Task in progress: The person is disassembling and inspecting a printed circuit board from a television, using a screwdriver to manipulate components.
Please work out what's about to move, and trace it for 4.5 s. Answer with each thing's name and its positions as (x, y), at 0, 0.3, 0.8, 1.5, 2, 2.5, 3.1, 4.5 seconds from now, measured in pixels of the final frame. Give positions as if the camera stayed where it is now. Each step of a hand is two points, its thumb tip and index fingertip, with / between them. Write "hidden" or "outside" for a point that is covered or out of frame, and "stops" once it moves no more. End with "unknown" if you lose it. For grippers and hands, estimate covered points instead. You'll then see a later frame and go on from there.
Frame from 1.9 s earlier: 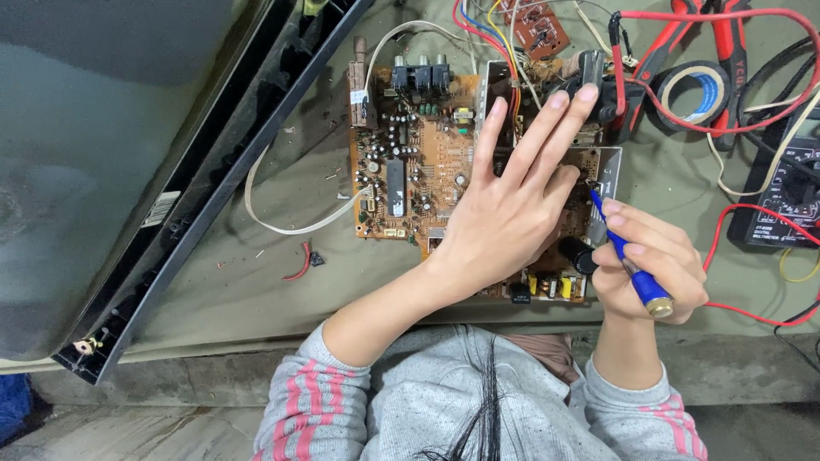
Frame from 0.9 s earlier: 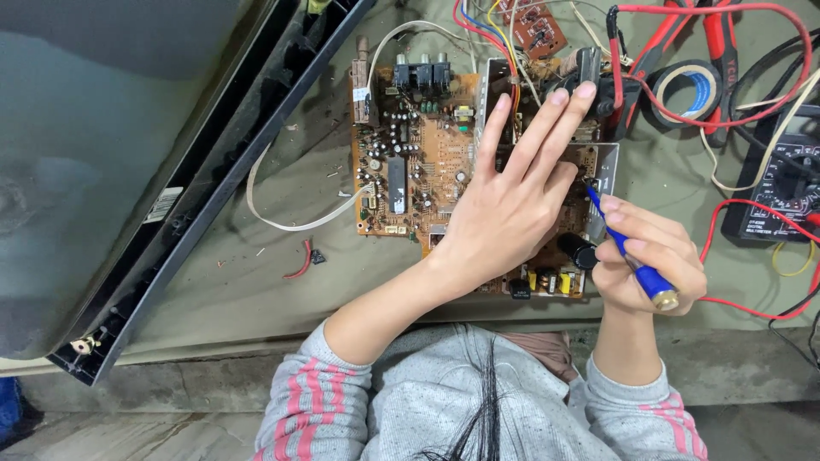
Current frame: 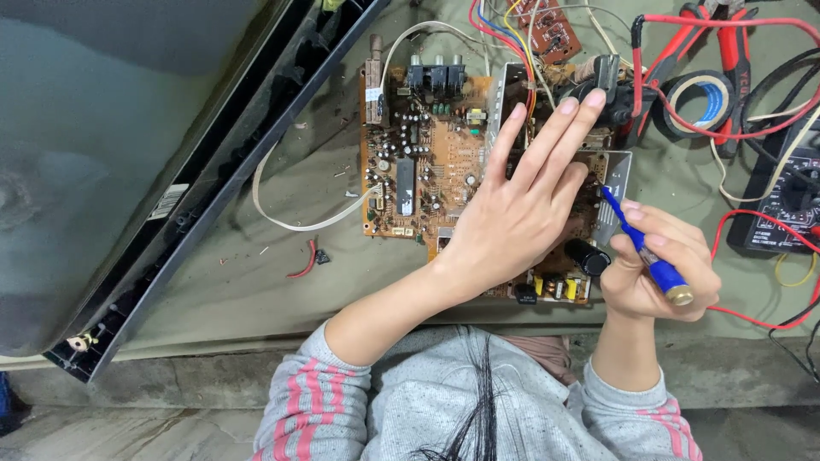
blue screwdriver with brass cap: (642, 246) (640, 247) (641, 253) (634, 251) (634, 252) (632, 246) (624, 241) (642, 252)
left hand: (576, 173)/(567, 172) (575, 171)/(563, 179) (580, 178)/(584, 173) (584, 173)/(570, 186) (586, 173)/(571, 187) (581, 173)/(567, 187) stops
right hand: (625, 243)/(661, 247) (628, 249)/(661, 253) (626, 255)/(661, 259) (620, 245)/(647, 251) (622, 246)/(647, 251) (615, 242)/(645, 249) (607, 236)/(633, 241) (634, 254)/(664, 259)

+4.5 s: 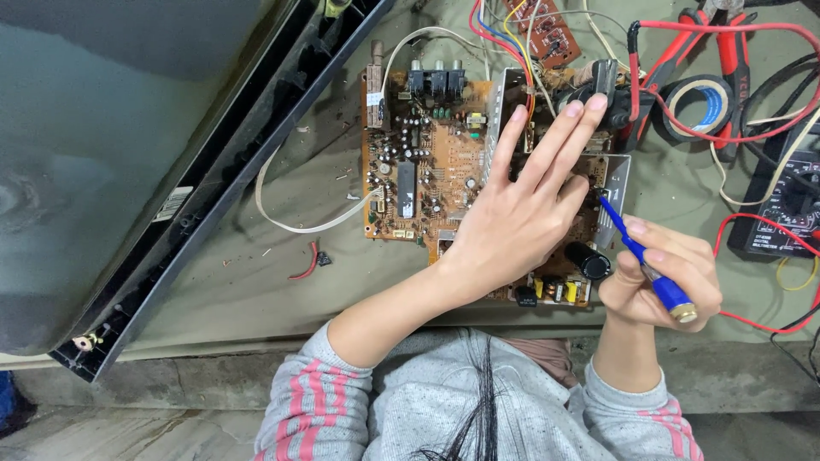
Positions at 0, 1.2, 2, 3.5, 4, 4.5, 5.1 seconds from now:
blue screwdriver with brass cap: (641, 255) (645, 261) (638, 263) (648, 262) (656, 252) (673, 262) (666, 251)
left hand: (571, 181)/(562, 189) (569, 182)/(559, 189) (577, 182)/(564, 193) (598, 194)/(573, 197) (589, 180)/(575, 194) (608, 194)/(605, 214) (598, 257)/(591, 237)
right hand: (633, 256)/(663, 262) (632, 262)/(667, 266) (624, 262)/(653, 264) (636, 261)/(665, 266) (642, 250)/(670, 251) (652, 247)/(668, 241) (655, 252)/(675, 242)

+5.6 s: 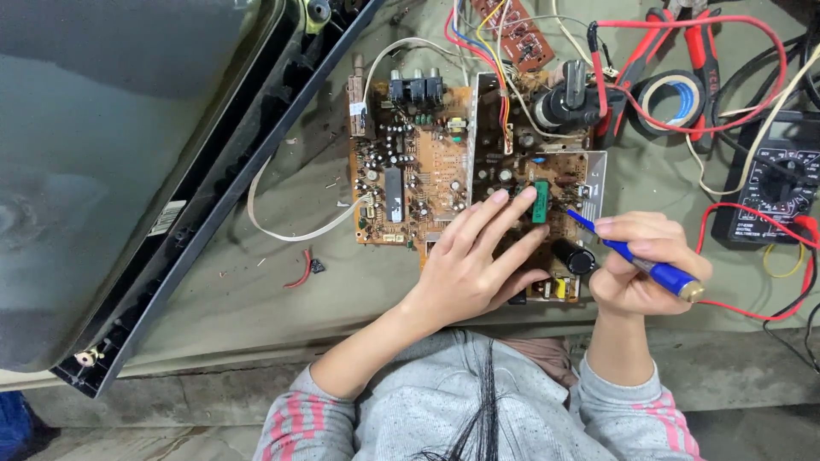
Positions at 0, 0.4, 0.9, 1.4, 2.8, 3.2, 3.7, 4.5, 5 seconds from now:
blue screwdriver with brass cap: (627, 251) (623, 244) (620, 246) (633, 244) (640, 246) (639, 246) (638, 246) (645, 248) (637, 247)
left hand: (551, 270)/(540, 230) (545, 251)/(541, 224) (546, 243)/(544, 218) (544, 244)/(543, 219) (562, 279)/(549, 213) (562, 276)/(548, 213) (561, 266)/(536, 221) (556, 262)/(521, 234) (554, 260)/(515, 239)
right hand: (616, 254)/(639, 249) (613, 249)/(634, 243) (605, 253)/(626, 244) (621, 247)/(644, 242) (637, 245)/(659, 243) (636, 245)/(655, 241) (630, 247)/(655, 243) (641, 248)/(663, 245) (633, 247)/(659, 246)

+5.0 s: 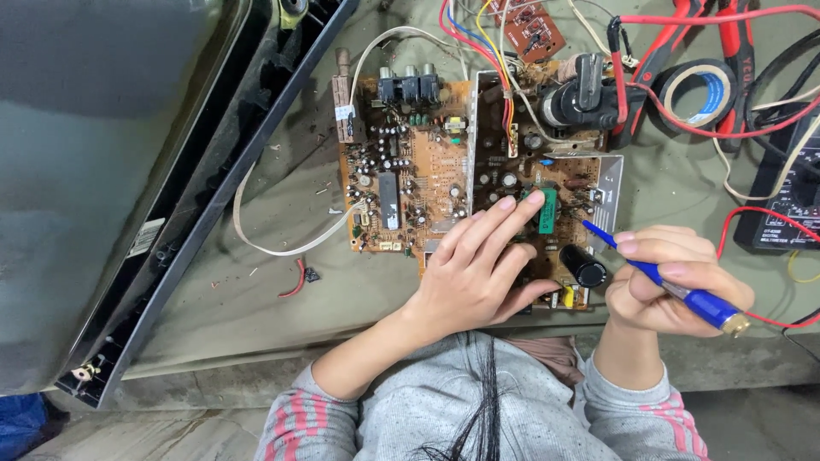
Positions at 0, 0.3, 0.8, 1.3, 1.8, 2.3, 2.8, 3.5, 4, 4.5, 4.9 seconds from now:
blue screwdriver with brass cap: (656, 273) (655, 273) (636, 267) (659, 288) (645, 282) (654, 280) (641, 259) (640, 244) (638, 220) (672, 238) (673, 236)
left hand: (562, 283)/(520, 257) (561, 284)/(517, 259) (562, 283)/(518, 259) (562, 281)/(514, 261) (557, 279)/(514, 261) (562, 278)/(517, 260) (563, 279)/(517, 260) (568, 280)/(527, 260) (575, 279)/(532, 263) (579, 275)/(540, 261) (581, 274)/(545, 260)
right hand: (652, 274)/(681, 271) (651, 274)/(680, 267) (623, 275)/(644, 262) (653, 297)/(685, 290) (635, 288)/(664, 277) (647, 285)/(676, 277) (624, 266)/(646, 253) (625, 233)/(640, 236) (623, 192)/(631, 206) (654, 251)/(657, 235) (654, 245)/(657, 234)

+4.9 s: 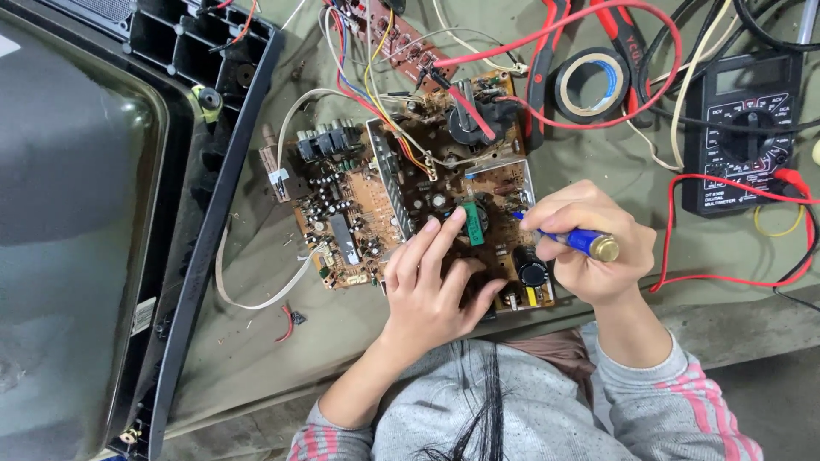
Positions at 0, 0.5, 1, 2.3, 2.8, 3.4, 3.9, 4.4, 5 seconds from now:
blue screwdriver with brass cap: (559, 233) (560, 235) (564, 231) (558, 236) (556, 237) (556, 263) (557, 271) (563, 270) (554, 271)
right hand: (539, 246)/(549, 233) (539, 245)/(546, 231) (543, 241)/(550, 228) (540, 243)/(542, 232) (536, 249)/(541, 233) (539, 271)/(553, 258) (540, 279)/(560, 270) (546, 283)/(567, 271) (538, 282)/(555, 269)

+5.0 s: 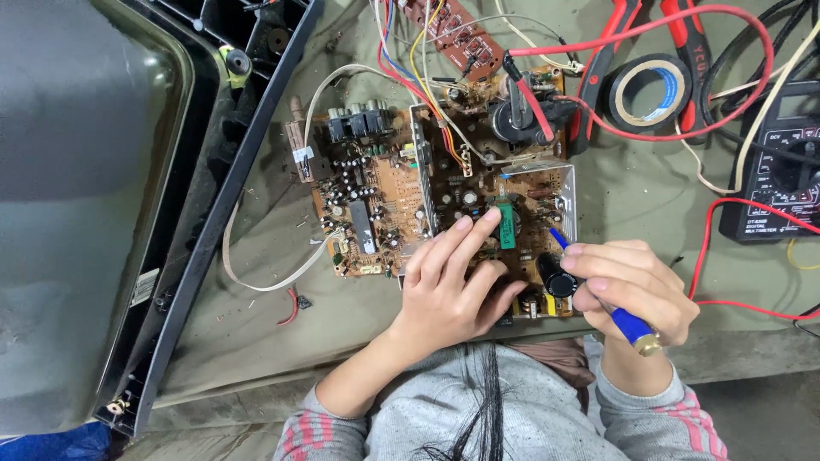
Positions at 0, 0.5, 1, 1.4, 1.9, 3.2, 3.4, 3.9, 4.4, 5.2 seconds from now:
blue screwdriver with brass cap: (597, 287) (589, 292) (625, 291) (612, 265) (604, 256) (595, 287) stops
left hand: (525, 281)/(497, 272) (526, 283)/(497, 272) (524, 282)/(496, 271) (519, 281)/(487, 276) (523, 287)/(502, 254) (538, 338)/(512, 243) stops
right hand: (578, 297)/(598, 285) (568, 299)/(591, 291) (608, 299)/(640, 289) (593, 273)/(612, 255) (583, 266)/(604, 248) (574, 296)/(595, 286) stops

